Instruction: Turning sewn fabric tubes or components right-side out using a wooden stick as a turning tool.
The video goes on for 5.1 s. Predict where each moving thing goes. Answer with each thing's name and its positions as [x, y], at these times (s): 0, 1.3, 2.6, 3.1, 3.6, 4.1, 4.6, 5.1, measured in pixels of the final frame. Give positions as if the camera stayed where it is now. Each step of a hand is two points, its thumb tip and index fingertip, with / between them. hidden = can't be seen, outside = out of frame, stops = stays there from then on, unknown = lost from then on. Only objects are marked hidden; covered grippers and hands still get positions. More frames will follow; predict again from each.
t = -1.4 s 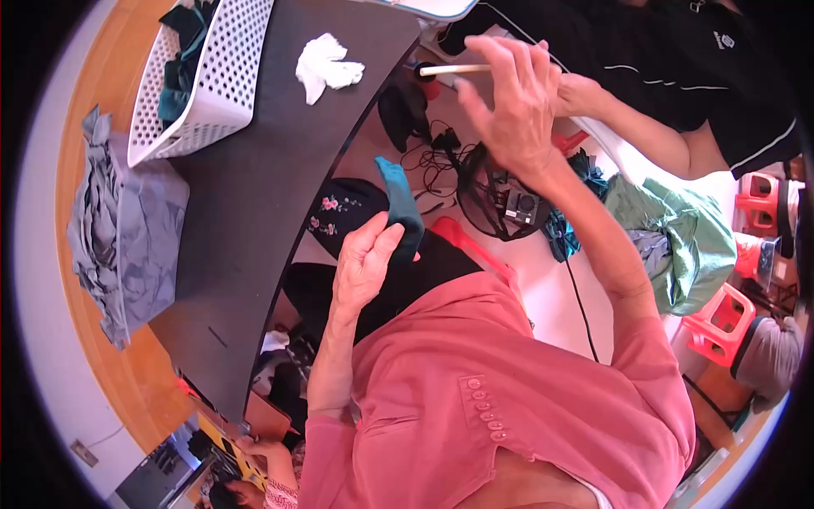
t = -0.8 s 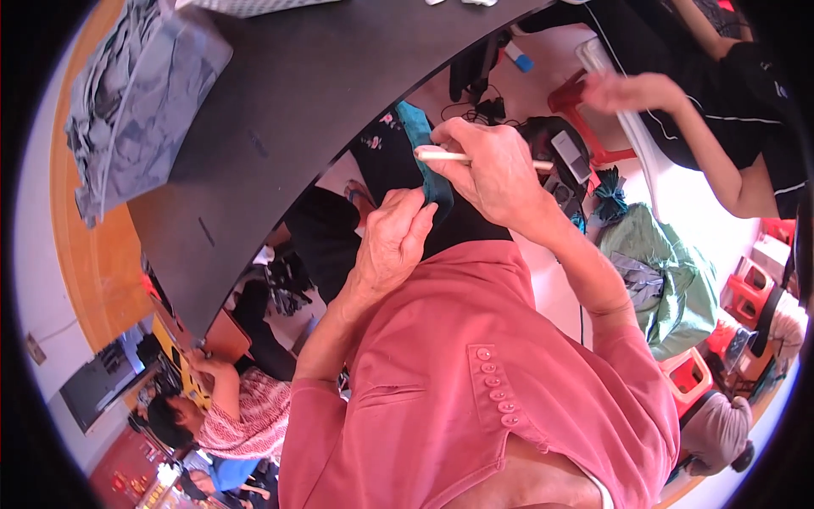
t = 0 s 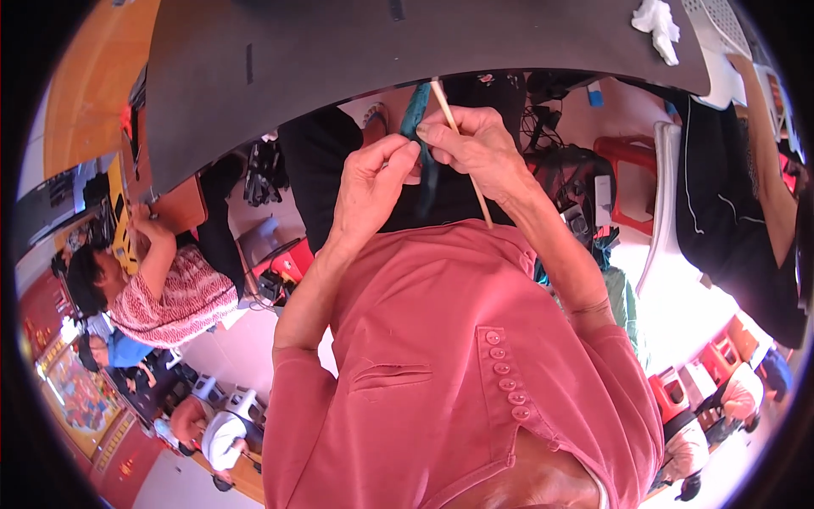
teal velvet fabric tube: [421, 143] [349, 128] [397, 139] [402, 154] [406, 152] [405, 153] [388, 167] [391, 164]
wooden stick: [463, 150] [410, 175] hidden hidden hidden hidden hidden hidden
left hand: [415, 145]/[418, 162] [353, 148]/[354, 152] [400, 144]/[404, 136] [382, 137]/[392, 133] [375, 130]/[387, 124] [381, 135]/[395, 120] [362, 137]/[372, 128] [358, 137]/[366, 137]
right hand: [420, 128]/[418, 136] [403, 161]/[385, 170] [418, 162]/[408, 142] [427, 166]/[417, 155] [426, 167]/[419, 146] [419, 173]/[410, 152] [408, 181]/[402, 166] [417, 182]/[406, 169]

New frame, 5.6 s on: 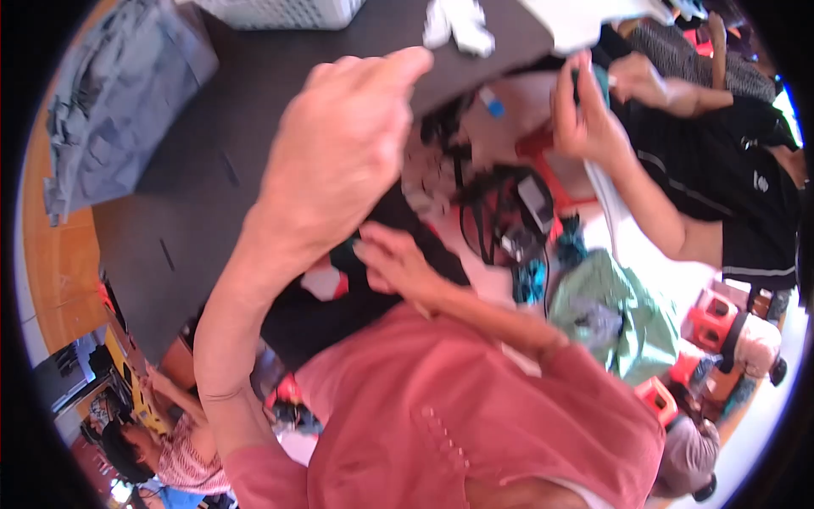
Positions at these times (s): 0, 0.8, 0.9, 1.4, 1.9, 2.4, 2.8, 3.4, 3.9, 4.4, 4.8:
teal velvet fabric tube: [348, 258] [338, 249] [333, 252] [345, 231] [335, 272] [321, 276] [315, 288] [323, 278] [319, 283] stops
crumpled white tissue: [458, 25] [466, 15] [471, 14] [469, 20] stops
left hand: [402, 100]/[415, 72] [469, 8]/[445, 3] [460, 8]/[446, 6] outside [299, 292]/[288, 263] [303, 281]/[299, 265] [288, 285]/[311, 255] [297, 275]/[298, 257] [294, 278]/[291, 257] [295, 281]/[301, 261] [293, 276]/[307, 260]
right hand: [356, 247]/[350, 249] [357, 257]/[348, 260] [352, 261]/[343, 264] [365, 252]/[362, 252] [353, 278]/[341, 277] [345, 286]/[335, 278] [339, 302]/[330, 286] [342, 288]/[337, 280] [342, 293]/[331, 272] [339, 292]/[325, 276] [334, 294]/[343, 291]

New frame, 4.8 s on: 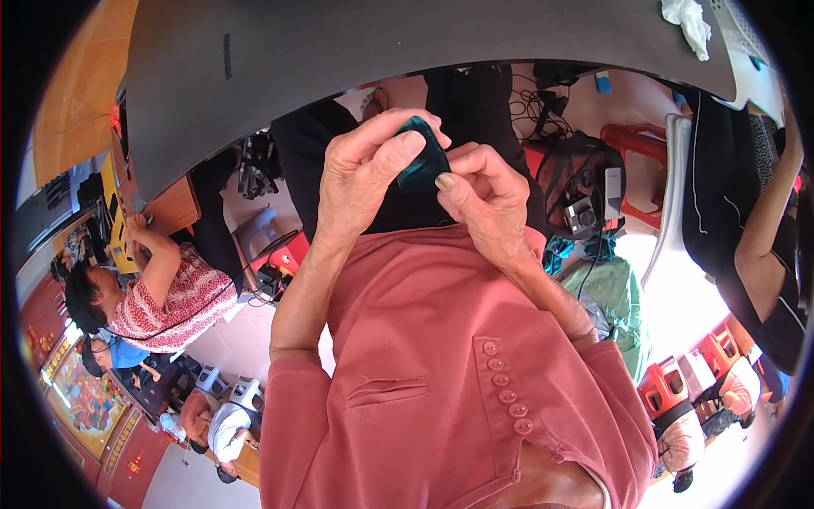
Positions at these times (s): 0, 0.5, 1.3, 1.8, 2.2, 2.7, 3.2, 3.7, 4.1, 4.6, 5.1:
teal velvet fabric tube: [425, 158] [420, 155] [440, 166] [448, 159] [439, 156] [443, 155] [444, 159] [447, 175] [442, 155] [440, 152] [435, 144]
left hand: [417, 137]/[433, 126] [406, 124]/[426, 122] [425, 144]/[451, 145] [443, 151]/[435, 153] [434, 133]/[447, 121] [447, 138]/[464, 150] [437, 131]/[464, 142] [442, 138]/[465, 139] [441, 131]/[452, 109] [438, 125]/[454, 129] [440, 140]/[453, 106]
right hand: [440, 179]/[450, 180] [439, 179]/[456, 180] [455, 181]/[469, 188] [456, 175]/[469, 184] [448, 176]/[462, 183] [448, 178]/[467, 185] [457, 169]/[452, 159] [462, 179]/[454, 162] [453, 172]/[444, 160] [451, 171]/[453, 150] [457, 172]/[437, 163]

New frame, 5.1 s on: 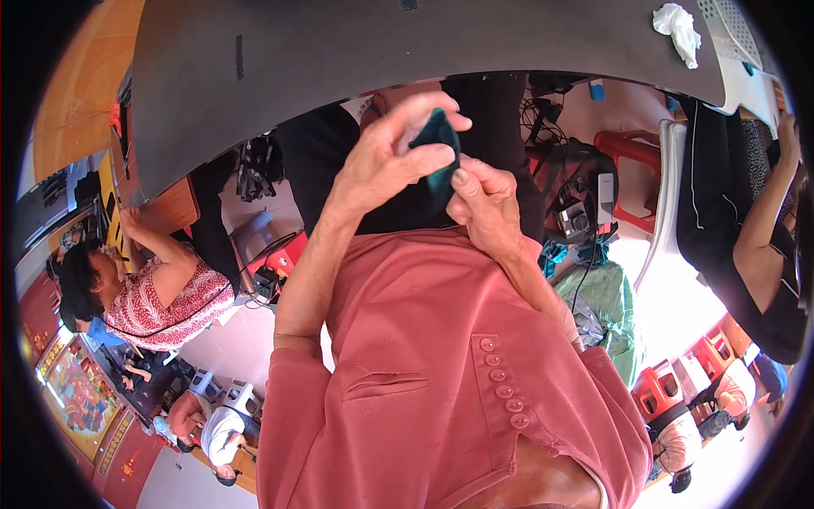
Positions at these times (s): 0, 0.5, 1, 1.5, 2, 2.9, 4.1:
teal velvet fabric tube: [436, 148] [434, 163] [443, 184] [436, 142] [463, 158] [464, 147] [426, 130]
wooden stick: hidden hidden hidden hidden [481, 205] [480, 201] [456, 168]
left hand: [442, 144]/[454, 112] [435, 128]/[461, 142] [453, 137]/[464, 146] [439, 133]/[462, 148] [469, 153]/[476, 167] [458, 147]/[467, 139] [403, 122]/[399, 102]
right hand: [457, 174]/[438, 166] [448, 183]/[448, 156] [453, 192]/[442, 178] [458, 177]/[458, 164] [673, 17]/[695, 22] [550, 130]/[558, 96] [458, 171]/[454, 145]

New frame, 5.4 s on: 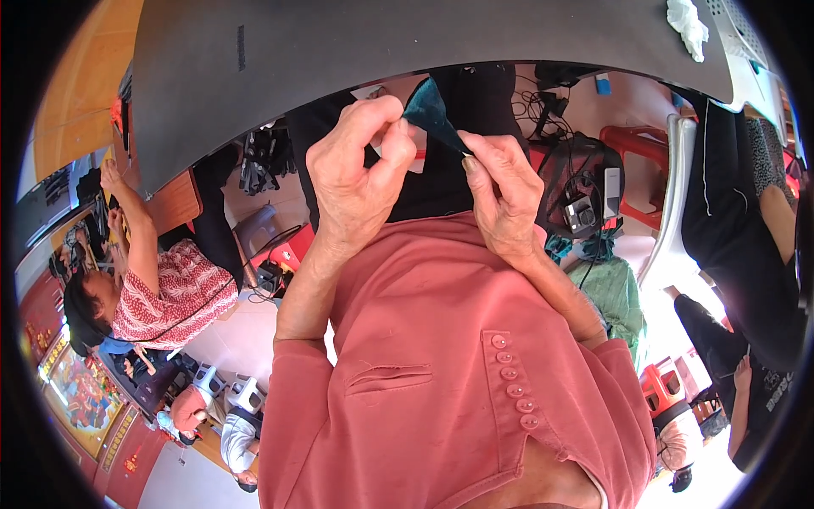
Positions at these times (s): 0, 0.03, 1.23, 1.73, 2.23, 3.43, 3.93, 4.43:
teal velvet fabric tube: [430, 116] [431, 115] [444, 119] [424, 121] [427, 137] [445, 144] [450, 138] [437, 147]
left hand: [399, 127]/[398, 114] [400, 128]/[399, 116] [425, 130]/[426, 124] [442, 109]/[452, 105] [459, 126]/[446, 78] [428, 110]/[435, 100] [409, 129]/[408, 105] [414, 113]/[427, 115]
right hand: [469, 160]/[462, 136] [471, 159]/[463, 135] [460, 161]/[460, 133] [456, 167]/[456, 134] [445, 181]/[446, 149] [454, 181]/[457, 154] [476, 168]/[480, 144] [469, 172]/[467, 150]

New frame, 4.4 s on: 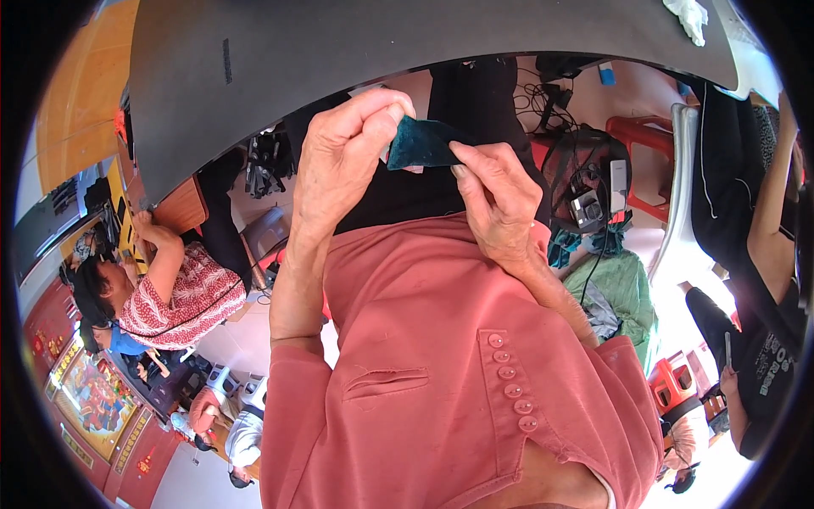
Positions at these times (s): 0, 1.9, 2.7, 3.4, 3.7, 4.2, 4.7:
teal velvet fabric tube: [425, 144] [464, 148] [459, 151] [469, 138] [460, 153] [462, 148] [434, 135]
left hand: [398, 111]/[413, 112] [452, 129]/[477, 130] [438, 130]/[446, 114] [461, 135]/[457, 106] [444, 114]/[472, 130] [448, 137]/[465, 137] [428, 126]/[445, 116]
right hand: [461, 168]/[457, 145] [458, 179]/[451, 165] [474, 158]/[456, 162] [473, 166]/[452, 153] [470, 166]/[456, 160] [452, 182]/[450, 164] [448, 167]/[453, 140]

